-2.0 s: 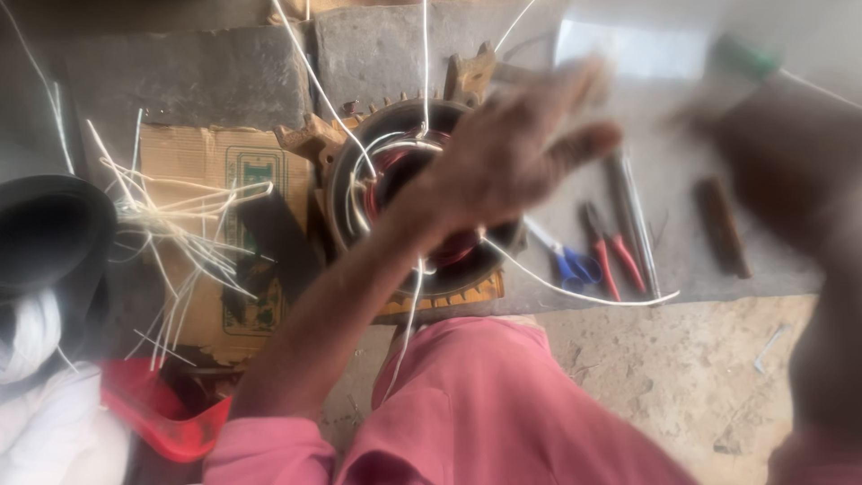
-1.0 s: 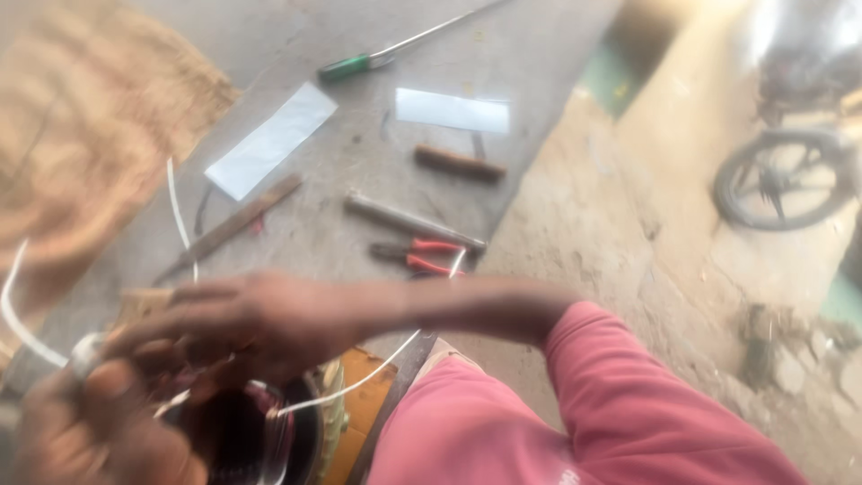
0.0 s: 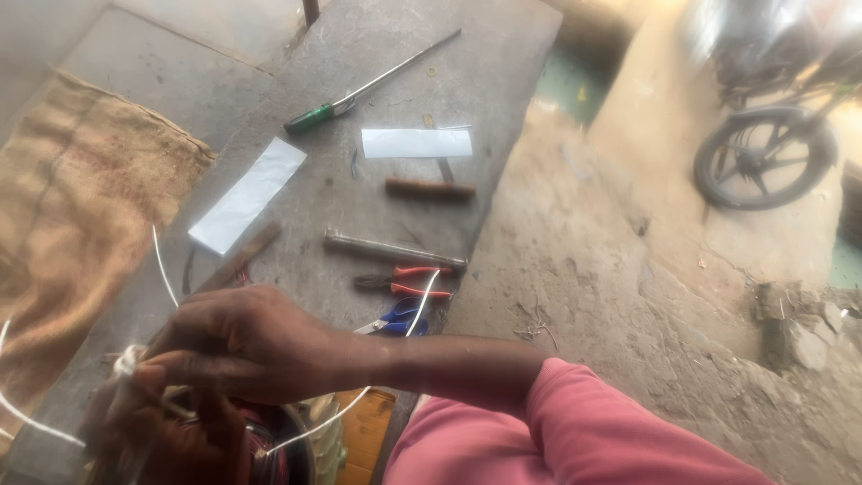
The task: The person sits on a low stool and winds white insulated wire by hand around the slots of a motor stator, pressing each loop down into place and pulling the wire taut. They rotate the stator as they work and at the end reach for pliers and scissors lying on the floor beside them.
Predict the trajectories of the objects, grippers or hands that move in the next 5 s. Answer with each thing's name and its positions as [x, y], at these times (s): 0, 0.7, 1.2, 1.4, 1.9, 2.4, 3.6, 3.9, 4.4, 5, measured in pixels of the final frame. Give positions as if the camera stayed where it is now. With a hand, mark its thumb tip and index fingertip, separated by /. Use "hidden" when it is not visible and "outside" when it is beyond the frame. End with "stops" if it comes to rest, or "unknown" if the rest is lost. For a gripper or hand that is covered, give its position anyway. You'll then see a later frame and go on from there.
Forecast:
small coil of white binding cord: [129, 366] [148, 392] [211, 434] [249, 434] [220, 452] [216, 447] [213, 449] hidden hidden hidden
left hand: [185, 370]/[165, 362] [135, 422]/[165, 400] [174, 453]/[185, 432] [238, 439]/[237, 418] [216, 465]/[202, 445] [193, 466]/[191, 453] [234, 451]/[183, 445] [260, 419]/[260, 419] [278, 385]/[279, 379] [251, 437]/[223, 427]
right hand: [165, 374]/[169, 371] [222, 349]/[189, 315] [258, 382]/[256, 382] [253, 386]/[244, 387] [185, 452]/[175, 446] [202, 432]/[217, 415] [251, 369]/[246, 368] [233, 382]/[232, 380] [270, 374]/[251, 388] [249, 333]/[224, 341]

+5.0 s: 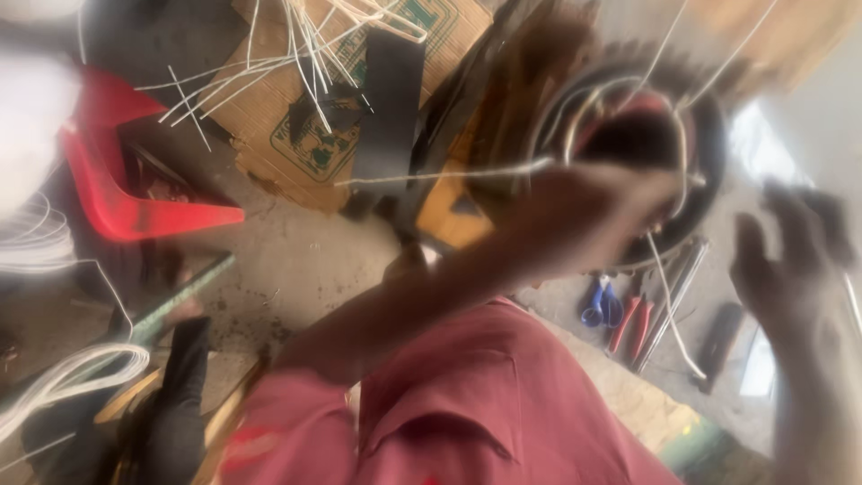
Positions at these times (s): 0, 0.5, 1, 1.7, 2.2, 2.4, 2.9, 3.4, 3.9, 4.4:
white sleeved lead wire: [451, 175] [476, 140] [468, 131] [421, 143] [427, 132] stops
left hand: [623, 196]/[646, 172] [448, 117]/[465, 123] [416, 98]/[419, 99] [344, 123]/[344, 64] [507, 184]/[493, 122] [506, 166]/[485, 94] [522, 168]/[500, 107] [524, 175]/[503, 113] [510, 167]/[503, 98] [503, 163]/[479, 109]
right hand: [729, 203]/[739, 183] [530, 151]/[538, 157] [533, 155]/[552, 175] [520, 223]/[542, 200] [649, 289]/[665, 289] [603, 283]/[616, 278] [500, 243]/[518, 231] [587, 162]/[585, 169] [694, 186]/[690, 154] [648, 183]/[663, 176]

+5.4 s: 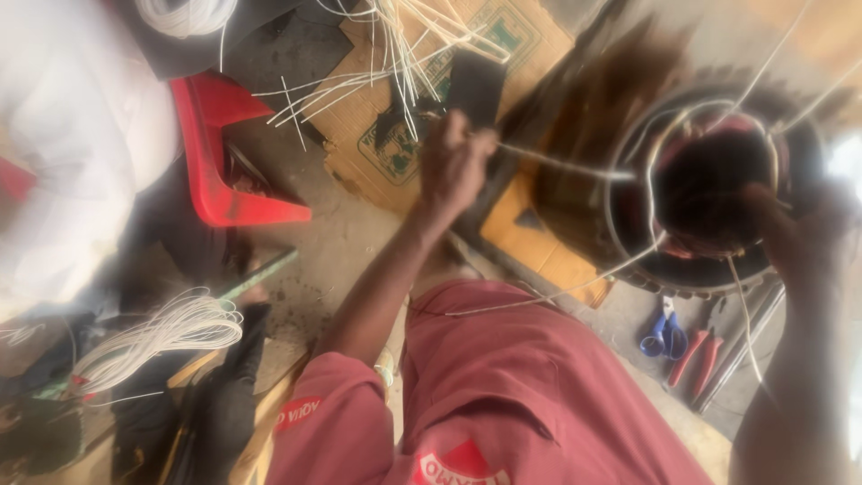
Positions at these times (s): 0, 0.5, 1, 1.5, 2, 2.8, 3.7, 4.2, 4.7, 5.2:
white sleeved lead wire: [545, 160] [505, 137] [485, 160] [508, 187] [512, 190] [503, 153] [565, 173] [480, 156] [506, 209] [454, 125]
left hand: [502, 148]/[498, 145] [438, 87]/[408, 79] [450, 83]/[454, 57] [465, 89]/[465, 88] [465, 112]/[488, 120] [448, 94]/[465, 103] [453, 107]/[477, 114] [457, 116]/[477, 125] [472, 149]/[477, 161] [429, 106]/[447, 118]
right hand: [758, 198]/[786, 190] [549, 162]/[540, 142] [504, 162]/[490, 129] [561, 110]/[571, 104] [550, 171]/[577, 146] [523, 191]/[532, 179] [488, 153]/[490, 162] [454, 166]/[455, 88] [461, 157]/[478, 136] [467, 132]/[458, 125]

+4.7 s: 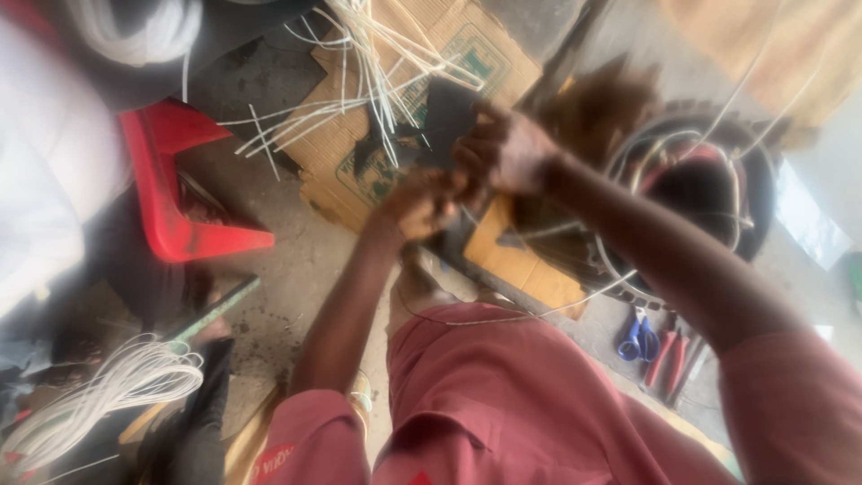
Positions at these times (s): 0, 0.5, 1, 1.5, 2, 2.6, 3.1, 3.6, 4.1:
white sleeved lead wire: [496, 234] [433, 152] [434, 156] [469, 159] [471, 188] [455, 207] [495, 205] [532, 203] [550, 184]
left hand: [456, 176]/[461, 187] [407, 133]/[425, 145] [422, 150]/[414, 159] [429, 144]/[433, 149] [436, 179]/[435, 176] [408, 196]/[391, 204] [511, 154]/[524, 169] [515, 178]/[520, 172] [520, 179]/[522, 181]
right hand: [444, 183]/[460, 162] [446, 157]/[434, 150] [447, 157]/[434, 159] [501, 180]/[489, 177] [508, 220]/[505, 208] [510, 218]/[496, 207] [526, 187]/[535, 207] [586, 164]/[580, 158] [596, 190]/[602, 204]

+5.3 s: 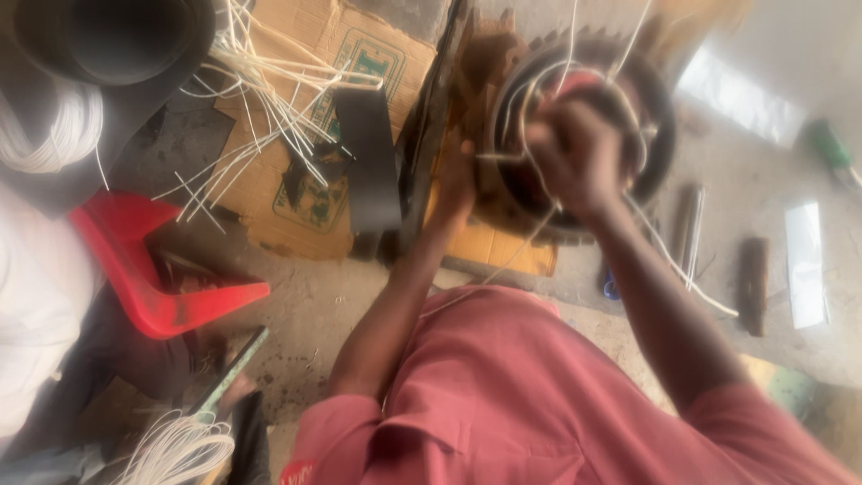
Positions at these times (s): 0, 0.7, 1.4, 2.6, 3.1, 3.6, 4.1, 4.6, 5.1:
white sleeved lead wire: [490, 158] [486, 161] [480, 165] [476, 188] [462, 181] [477, 174] [477, 167] [482, 169] [484, 172]
left hand: [459, 138]/[451, 125] [483, 161]/[482, 157] [496, 157]/[478, 121] [498, 171]/[458, 122] [488, 171]/[446, 111] [502, 169]/[459, 107] [488, 163]/[453, 110] [494, 163]/[459, 110] [504, 160]/[471, 111]
right hand: [541, 131]/[546, 138] [673, 213]/[675, 210] [520, 240]/[532, 224] [637, 95]/[615, 90] [659, 177]/[656, 147] [655, 166]/[656, 140] [660, 167]/[660, 139] [510, 231]/[512, 210] [525, 181]/[539, 162]

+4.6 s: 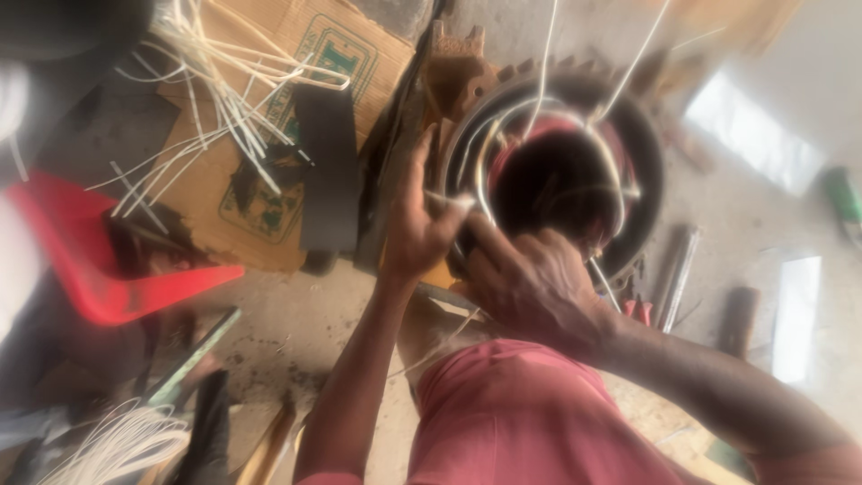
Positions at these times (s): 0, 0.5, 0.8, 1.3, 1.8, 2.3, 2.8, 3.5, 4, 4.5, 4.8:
white sleeved lead wire: [444, 199] [444, 206] [439, 207] [424, 203] [429, 199] [452, 204] [466, 211] [459, 214] [446, 218] [428, 212] [422, 208]
left hand: [459, 194]/[424, 130] [468, 195]/[436, 134] [463, 197]/[429, 136] [452, 194]/[424, 130] [451, 189]/[422, 131] [468, 197]/[433, 133] [480, 204]/[443, 140] [478, 203]/[441, 140] [468, 208]/[437, 145] [455, 205]/[424, 138] [449, 202]/[413, 133]
right hand: [464, 278]/[471, 253] [482, 230]/[506, 203] [612, 174]/[589, 170] [667, 155]/[631, 156] [606, 182]/[628, 163] [469, 305]/[508, 286] [460, 310]/[506, 286] [472, 298]/[498, 282] [514, 168]/[506, 189] [636, 210]/[628, 195] [578, 237]/[607, 194]

